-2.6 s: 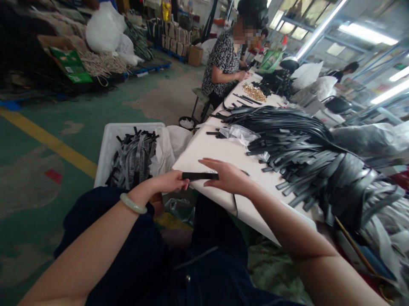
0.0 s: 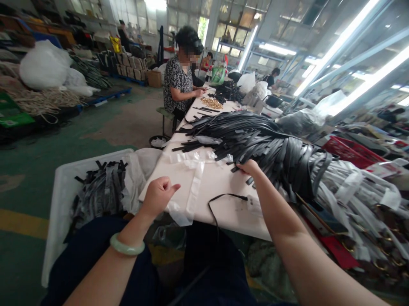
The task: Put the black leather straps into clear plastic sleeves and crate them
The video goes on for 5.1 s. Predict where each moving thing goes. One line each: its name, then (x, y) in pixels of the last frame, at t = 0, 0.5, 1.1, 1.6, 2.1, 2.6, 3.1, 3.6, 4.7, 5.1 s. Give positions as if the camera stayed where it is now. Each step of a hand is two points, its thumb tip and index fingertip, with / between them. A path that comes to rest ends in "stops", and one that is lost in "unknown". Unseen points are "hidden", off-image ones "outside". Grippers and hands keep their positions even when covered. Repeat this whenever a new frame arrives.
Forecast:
black leather strap: hidden (229, 177) (221, 177) (220, 192) (216, 183) (224, 192) (224, 198) (225, 196) (219, 191) (190, 212)
clear plastic sleeve: (194, 189) (189, 189) (160, 216) (152, 216) (176, 185) (135, 242) (107, 281) (105, 287) (140, 237) (166, 249)
left hand: (180, 184)/(165, 193) (184, 192)/(176, 194) (172, 198)/(168, 202) (164, 200)/(162, 202) (171, 203)/(172, 208) (151, 260)/(158, 263) (156, 264)/(165, 242) (174, 244)/(178, 219) (191, 235)/(182, 199) (177, 226)/(180, 240)

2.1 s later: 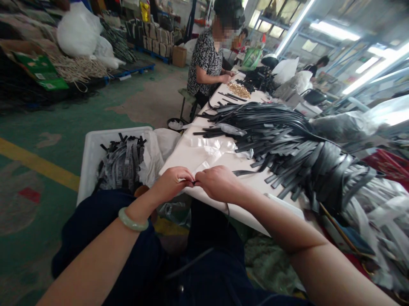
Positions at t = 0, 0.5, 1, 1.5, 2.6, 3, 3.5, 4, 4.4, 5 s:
black leather strap: (243, 173) (249, 183) (248, 189) (250, 187) (245, 181) (212, 195) (200, 190) (182, 174) (178, 165) (186, 174)
clear plastic sleeve: (199, 167) (156, 209) (133, 235) (132, 240) (164, 207) (186, 222) (185, 212) (164, 191) (165, 189) (167, 192)
left hand: (193, 182)/(194, 187) (170, 228)/(175, 232) (173, 232)/(182, 216) (192, 219)/(197, 199) (210, 215)/(205, 180) (199, 205)/(198, 217) (213, 180)/(207, 182) (194, 164)/(189, 169) (189, 154)/(182, 160) (196, 175)/(193, 181)
right hand: (199, 183)/(203, 182) (197, 219)/(202, 219) (199, 233)/(197, 231) (213, 219)/(217, 218) (213, 199)/(219, 200) (231, 188)/(221, 184) (218, 175)/(209, 172) (199, 159)/(193, 157) (198, 154)/(189, 145) (213, 143)/(193, 147)

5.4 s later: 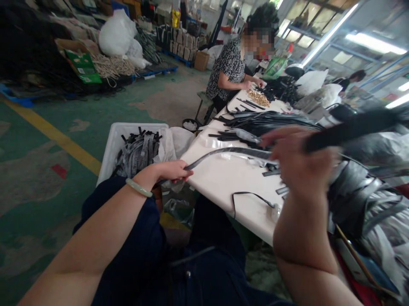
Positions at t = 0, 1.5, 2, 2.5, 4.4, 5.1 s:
black leather strap: (233, 150) (139, 168) (124, 178) hidden hidden hidden
clear plastic sleeve: (214, 153) (130, 170) (129, 171) hidden hidden hidden
clear plastic sleeve: hidden hidden hidden hidden (171, 153) (215, 151)
left hand: (196, 180)/(184, 184) (128, 174)/(132, 177) (95, 233)/(75, 256) unknown

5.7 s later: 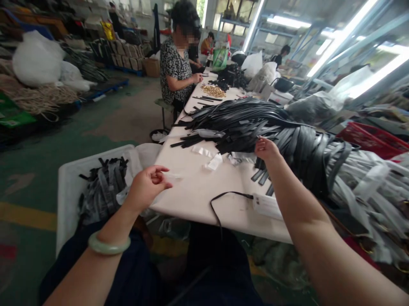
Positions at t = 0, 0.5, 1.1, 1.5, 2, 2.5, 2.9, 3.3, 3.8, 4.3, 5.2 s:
black leather strap: (263, 140) (220, 170) (217, 177) (216, 173) (215, 176) (215, 175) (215, 195) (216, 207) (222, 216) (230, 224) (201, 199)
clear plastic sleeve: (170, 177) (169, 183) (153, 181) (156, 178) (149, 180) (144, 183) (150, 243) (151, 266) (159, 252) (171, 237) (153, 242)
left hand: (174, 185)/(169, 172) (165, 193)/(167, 182) (156, 198)/(165, 192) (161, 195)/(170, 189) (166, 201)/(171, 184) (171, 202)/(173, 184) (168, 234)/(157, 250) (164, 253)/(165, 263) (173, 235)/(178, 247) (188, 219)/(191, 231) (180, 214)/(178, 216)
right hand: (259, 136)/(257, 139) (192, 196)/(196, 197) (172, 198)/(179, 210) (169, 196)/(177, 210) (168, 195)/(174, 207) unknown

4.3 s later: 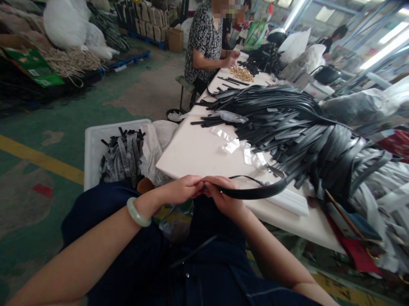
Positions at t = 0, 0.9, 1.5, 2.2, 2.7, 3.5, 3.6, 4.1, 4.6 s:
black leather strap: (249, 194) (222, 169) (211, 173) (211, 165) (211, 167) (211, 174) (208, 177) (210, 175) (190, 186)
clear plastic sleeve: (190, 195) (173, 196) (175, 191) (184, 192) (185, 193) (180, 188) (183, 190) (182, 198) (194, 184)
left hand: (209, 182)/(207, 195) (200, 178)/(196, 181) (199, 175)/(197, 178) (199, 172)/(199, 173) (201, 180)/(199, 178) (200, 174)/(199, 175) (199, 178)/(199, 179) (210, 185)/(211, 182) (197, 202)/(182, 204)
right hand: (211, 183)/(204, 180) (231, 156)/(225, 162) (221, 166)/(212, 159) (212, 163)/(205, 163) (214, 161)/(207, 160) (205, 176)/(206, 185) (221, 164)/(214, 165) (219, 163)/(210, 162) (213, 171)/(207, 161)

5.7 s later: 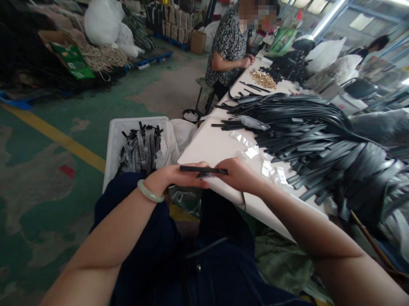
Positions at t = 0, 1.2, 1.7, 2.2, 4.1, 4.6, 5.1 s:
black leather strap: (199, 171) (133, 157) hidden hidden hidden hidden hidden
clear plastic sleeve: (204, 175) (133, 157) hidden hidden hidden hidden hidden
black leather strap: hidden hidden hidden hidden hidden (277, 153) (255, 146)
clear plastic sleeve: hidden hidden (264, 155) (269, 160) (238, 167) (230, 163) (238, 160)
left hand: (208, 184)/(208, 183) (119, 227)/(122, 230) (148, 157)/(147, 153) (222, 164)/(225, 158) (218, 159)/(219, 147) (215, 165)/(220, 151) (211, 168)/(220, 155)
right hand: (217, 175)/(218, 180) (142, 115)/(145, 120) (233, 156)/(232, 150) (266, 170)/(260, 166) unknown

